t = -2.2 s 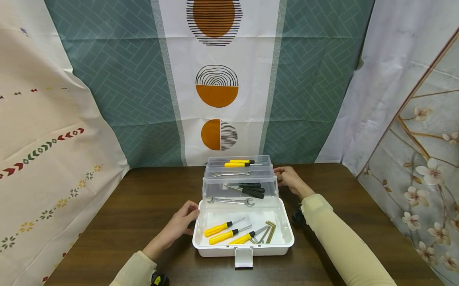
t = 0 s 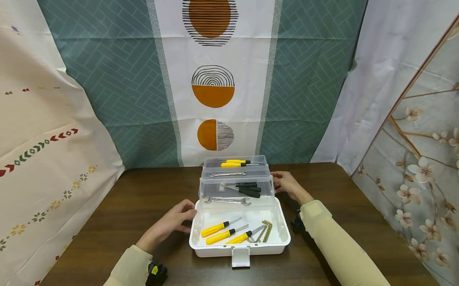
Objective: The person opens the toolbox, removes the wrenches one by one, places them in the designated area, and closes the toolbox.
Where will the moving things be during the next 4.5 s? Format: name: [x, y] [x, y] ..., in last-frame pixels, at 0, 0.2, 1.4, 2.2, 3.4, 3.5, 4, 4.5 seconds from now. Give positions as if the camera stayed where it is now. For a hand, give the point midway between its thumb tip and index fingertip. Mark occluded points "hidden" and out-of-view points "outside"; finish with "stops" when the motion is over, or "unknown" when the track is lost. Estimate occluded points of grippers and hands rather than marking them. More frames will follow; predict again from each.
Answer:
right hand: [268, 177] [268, 177] [270, 162] [247, 154] [231, 162] [230, 163] [228, 165] [227, 166]

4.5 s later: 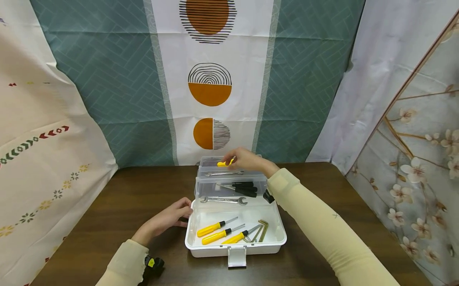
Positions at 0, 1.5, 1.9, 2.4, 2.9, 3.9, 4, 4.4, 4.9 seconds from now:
small silver wrench: [225, 173] [225, 173] [224, 174] [224, 175] [224, 174] [224, 169] [226, 167] [232, 163] [241, 160]
right hand: [224, 166] [223, 173] [223, 172] [222, 175] [222, 175] [225, 170] [226, 169] [231, 164] [241, 160]

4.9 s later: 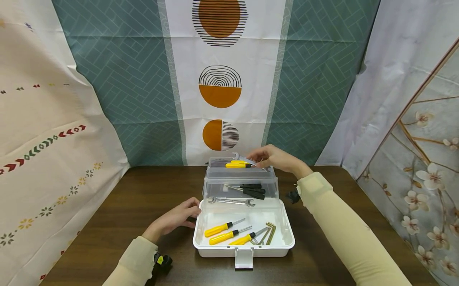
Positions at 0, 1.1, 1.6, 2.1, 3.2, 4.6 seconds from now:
small silver wrench: [250, 162] [281, 164] [297, 167] [309, 173] [314, 193] [316, 195]
right hand: [249, 162] [281, 165] [297, 169] [309, 175] [317, 194] [315, 193]

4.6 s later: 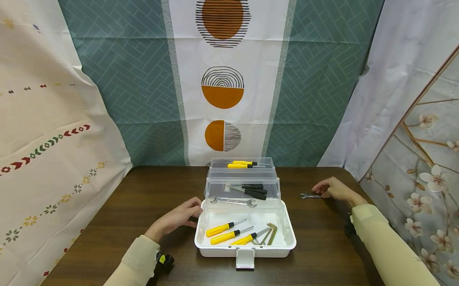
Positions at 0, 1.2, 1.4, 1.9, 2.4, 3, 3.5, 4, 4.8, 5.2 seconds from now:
right hand: [317, 195] [309, 187] [305, 185] [297, 177] [290, 172] [280, 166] [268, 167] [254, 172] [239, 184] [233, 191]

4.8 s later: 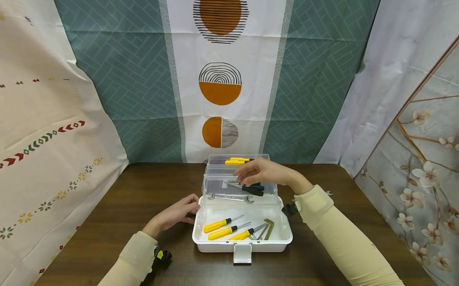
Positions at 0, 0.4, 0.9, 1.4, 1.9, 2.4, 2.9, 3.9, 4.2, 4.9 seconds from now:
right hand: [237, 180] [231, 187] [226, 191] [223, 193] [224, 196] [223, 198] [222, 197] [222, 195] [221, 193] [222, 190]

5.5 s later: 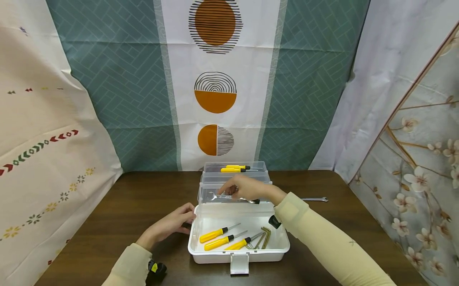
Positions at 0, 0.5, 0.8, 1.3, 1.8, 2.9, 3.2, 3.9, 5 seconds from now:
large silver wrench: [233, 198] [239, 193] [247, 190] [257, 188] [273, 186] [303, 192] [307, 196] [314, 203] [318, 213]
right hand: [223, 197] [232, 193] [238, 190] [249, 186] [265, 184] [297, 190] [301, 195] [308, 202] [313, 214]

